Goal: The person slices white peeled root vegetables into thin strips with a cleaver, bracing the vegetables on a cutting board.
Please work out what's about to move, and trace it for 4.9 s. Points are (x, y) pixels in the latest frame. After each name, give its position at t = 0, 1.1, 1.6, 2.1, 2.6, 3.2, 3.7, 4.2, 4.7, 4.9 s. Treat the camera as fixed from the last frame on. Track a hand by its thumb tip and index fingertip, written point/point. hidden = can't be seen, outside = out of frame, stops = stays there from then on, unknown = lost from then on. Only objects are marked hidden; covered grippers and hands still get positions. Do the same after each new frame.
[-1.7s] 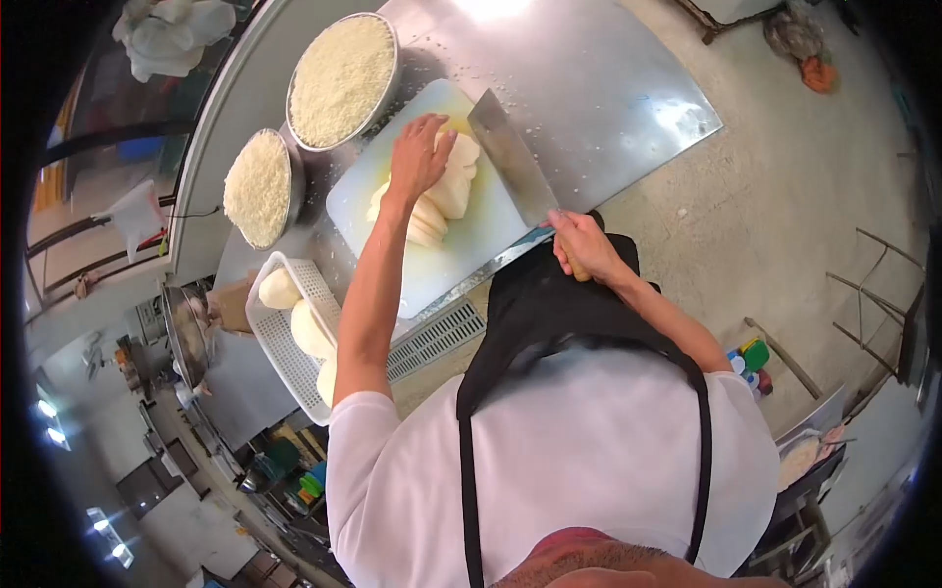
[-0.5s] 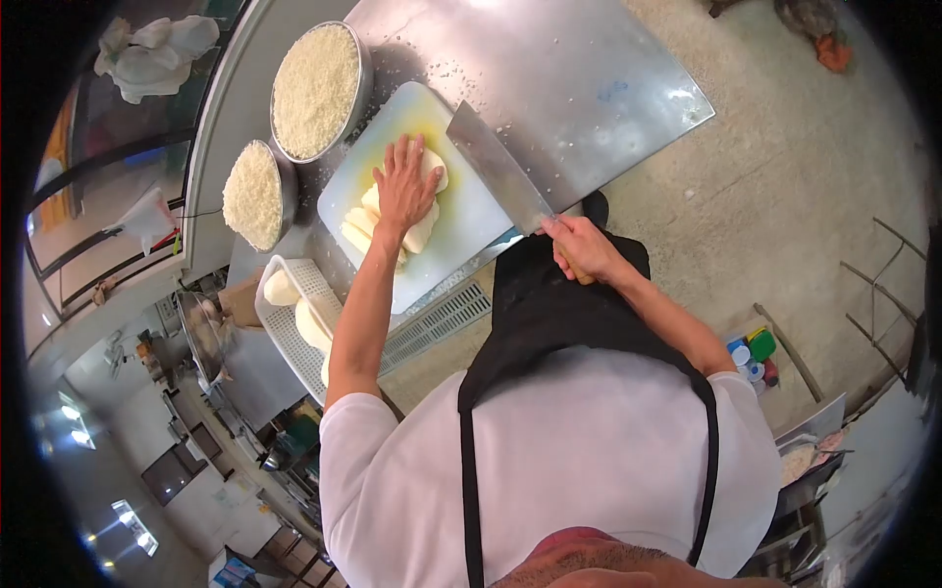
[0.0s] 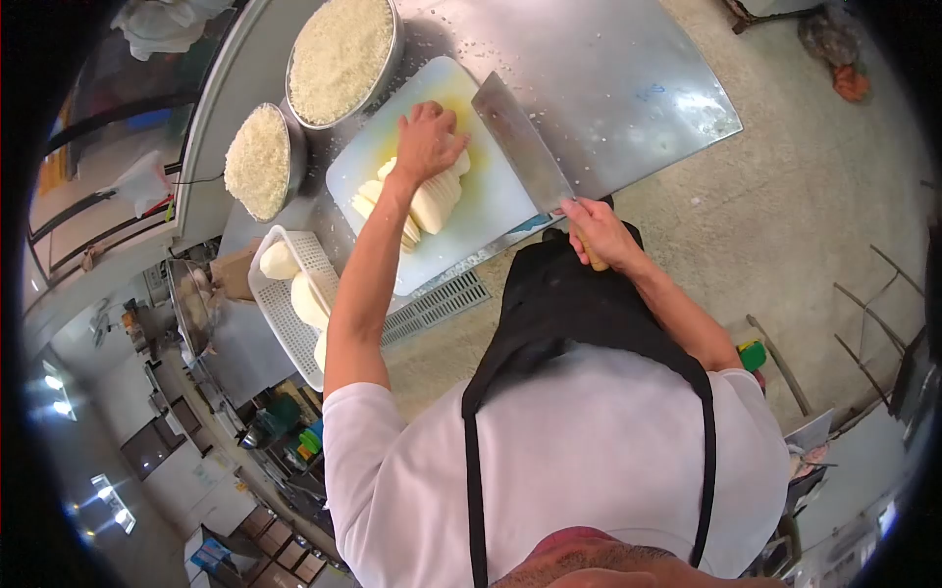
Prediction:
cleaver with wooden handle: (524, 146) (507, 142) (492, 141) (475, 134) (473, 147) (450, 157) (451, 168) (434, 166) stops
pile of sliced white root vegetable: (419, 191) (413, 195) (407, 194) (400, 195) (397, 192) (396, 201) stops
left hand: (468, 138)/(451, 126) (442, 154)/(437, 144) (388, 180)/(384, 162) (441, 239)/(417, 182) (439, 222)/(394, 173) (448, 198)/(436, 150) (413, 163)/(399, 134) (384, 214)/(373, 192) (397, 203)/(385, 186) (409, 174)/(412, 159)
right hand: (565, 202)/(561, 222) (542, 198)/(545, 202) (521, 201)/(532, 204) (506, 197)/(520, 198) (499, 205)/(519, 197) (485, 207)/(504, 219) (471, 211)/(491, 192) (465, 219)/(485, 200) (471, 204)/(496, 189) (467, 208)/(488, 187)

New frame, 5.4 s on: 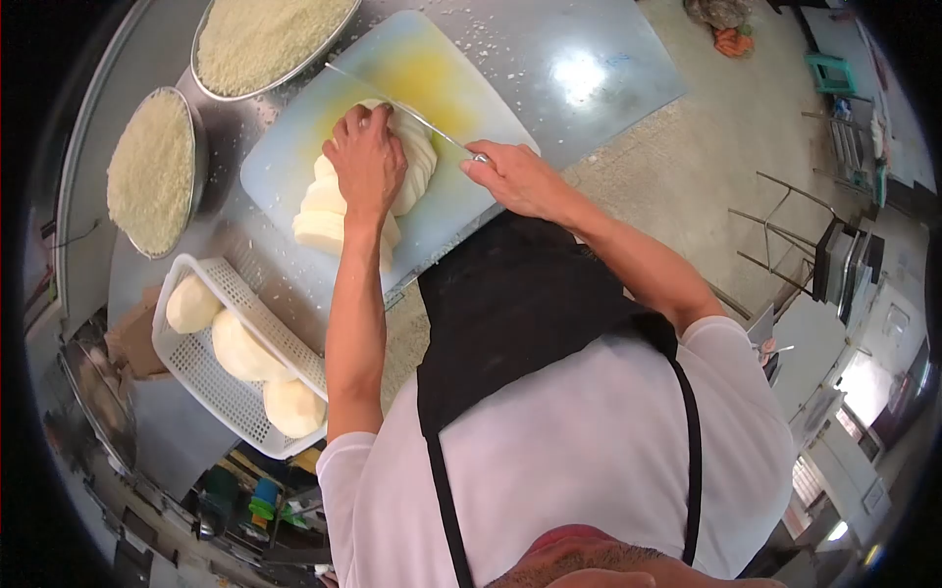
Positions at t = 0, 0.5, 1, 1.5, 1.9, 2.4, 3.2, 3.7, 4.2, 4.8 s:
cleaver with wooden handle: (411, 113) (401, 113) (397, 109) (391, 112) (384, 118) (380, 118) (374, 120) (370, 127) (372, 131) (369, 137)
left hand: (390, 137)/(388, 112) (387, 137)/(385, 114) (381, 142)/(374, 118) (381, 138)/(373, 112) (381, 141)/(370, 117) (376, 142)/(367, 118) (377, 149)/(372, 128) (375, 151)/(367, 132) (370, 174)/(370, 148) (370, 172)/(369, 143)
right hand: (471, 167)/(476, 156) (461, 175)/(475, 176) (454, 160)/(468, 160) (452, 161)/(458, 148) (445, 176)/(462, 173) (440, 165)/(452, 160) (437, 167)/(447, 163) (434, 181)/(444, 175) (432, 178)/(440, 168) (432, 194)/(440, 179)

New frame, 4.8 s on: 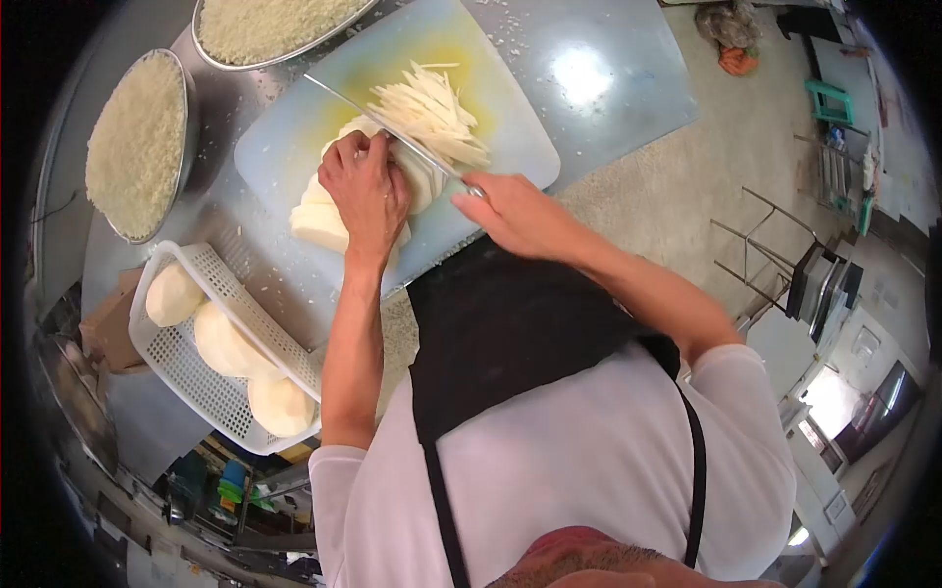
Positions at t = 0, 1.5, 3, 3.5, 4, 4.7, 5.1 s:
cleaver with wooden handle: (393, 129) (395, 153) (443, 108) (448, 112) (440, 157) (410, 219) (457, 111)
pile of sliced white root vegetable: (365, 185) (364, 190) (371, 191) (380, 198) (394, 210) (390, 200) (390, 200)
left hand: (387, 167)/(389, 135) (378, 173)/(375, 146) (415, 226)/(407, 207) (416, 149)/(416, 139) (435, 145)/(416, 140) (429, 51)/(459, 36) (350, 187)/(343, 158)
right hand: (459, 201)/(463, 183) (471, 237)/(481, 228) (517, 198)/(536, 190) (524, 201)/(536, 184) (481, 190)/(493, 170) (495, 265)/(499, 241) (524, 198)/(534, 186)

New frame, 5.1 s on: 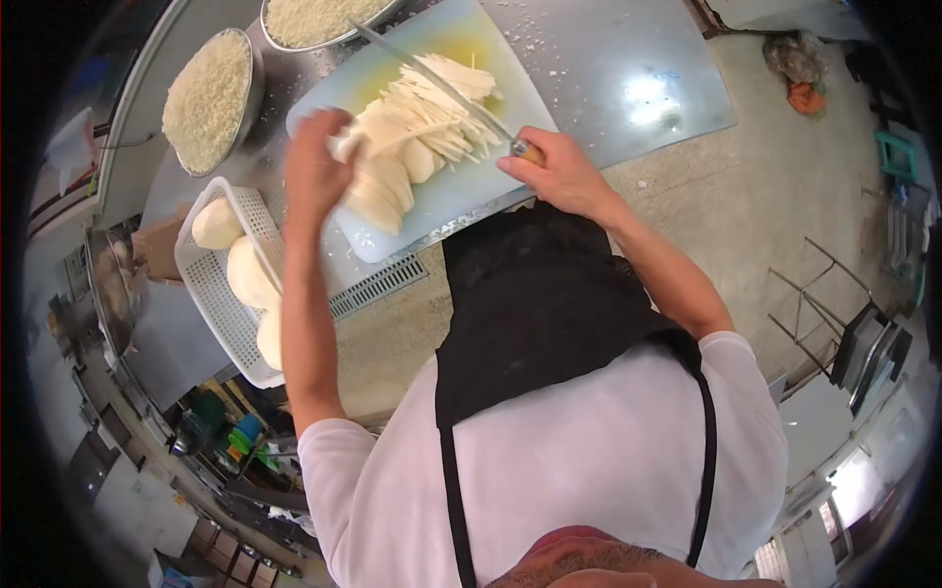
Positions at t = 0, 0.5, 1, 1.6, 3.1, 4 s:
cleaver with wooden handle: (442, 85) (432, 116) (424, 139) (401, 140) (393, 131) (383, 124)
pile of sliced white root vegetable: (386, 165) (371, 176) (365, 170) (364, 163) (360, 164) (360, 174)
left hand: (354, 144)/(347, 118) (374, 125)/(375, 117) (391, 150)/(388, 129) (391, 147)/(388, 127) (385, 144)/(381, 127) (375, 154)/(374, 137)
right hand: (499, 165)/(519, 159) (481, 211)/(493, 188) (468, 219)/(480, 194) (444, 214)/(461, 205) (424, 180)/(439, 168) (427, 180)/(447, 181)

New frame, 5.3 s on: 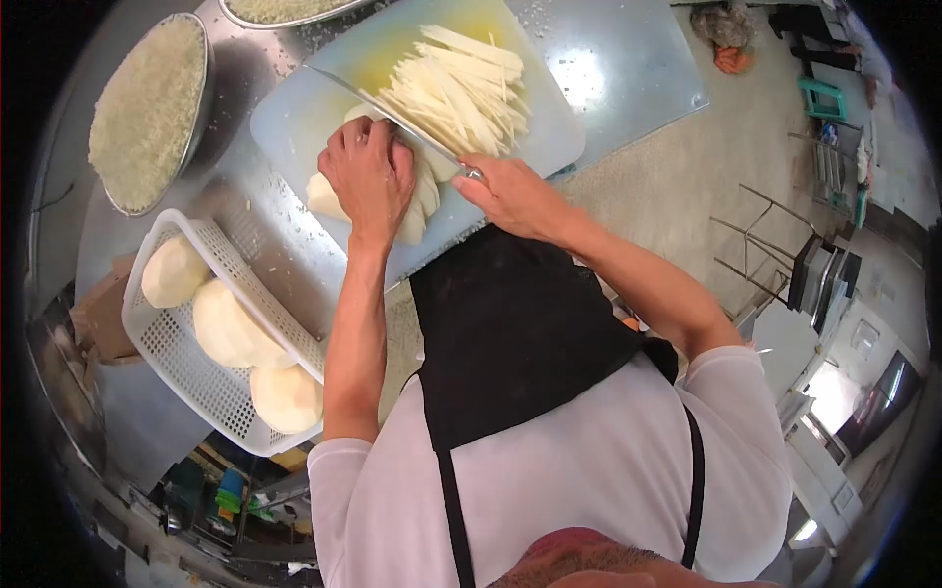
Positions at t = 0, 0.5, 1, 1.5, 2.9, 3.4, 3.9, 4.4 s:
cleaver with wooden handle: (391, 118) (397, 127) (392, 130) (388, 126) (388, 131) (384, 143) (373, 138) (390, 130)
left hand: (396, 145)/(389, 127) (397, 144)/(390, 125) (381, 155)/(377, 132) (382, 151)/(379, 132) (383, 166)/(383, 144) (380, 159)/(379, 142) stops
right hand: (457, 181)/(466, 164) (470, 201)/(475, 184) (467, 202)/(476, 187) (459, 187)/(471, 178) (455, 200)/(467, 191) (465, 221)/(479, 216) (438, 197)/(448, 180) (462, 177)/(491, 190)

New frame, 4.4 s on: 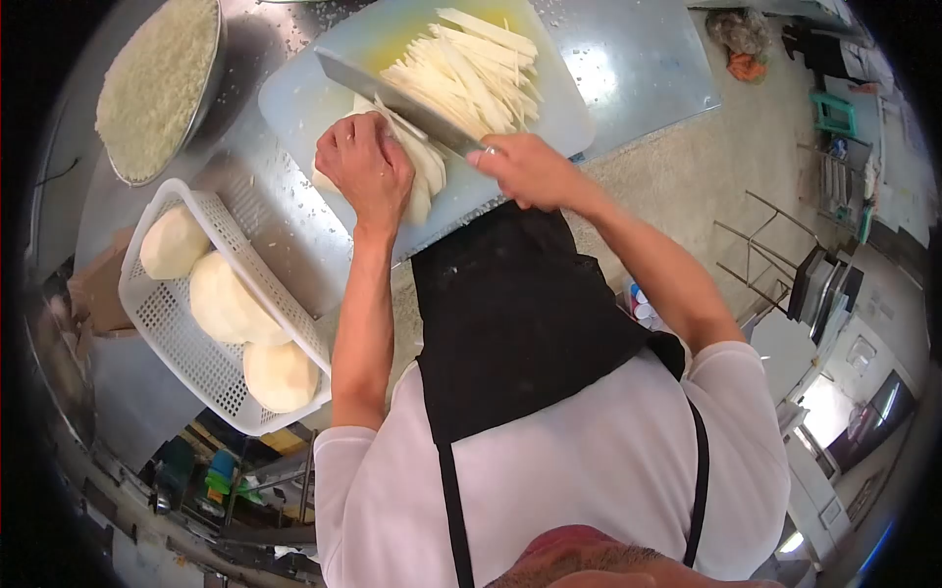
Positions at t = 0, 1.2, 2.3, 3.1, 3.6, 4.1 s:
cleaver with wooden handle: (400, 106) (387, 128) (403, 111) (398, 119) (387, 111) (392, 120)
left hand: (385, 136)/(381, 121) (386, 155)/(385, 131) (385, 133)/(385, 109) stops
right hand: (470, 156)/(499, 172) (453, 198)/(462, 190) (467, 172)/(473, 157) (471, 187)/(473, 165) (452, 176)/(458, 162) (468, 196)/(474, 184)

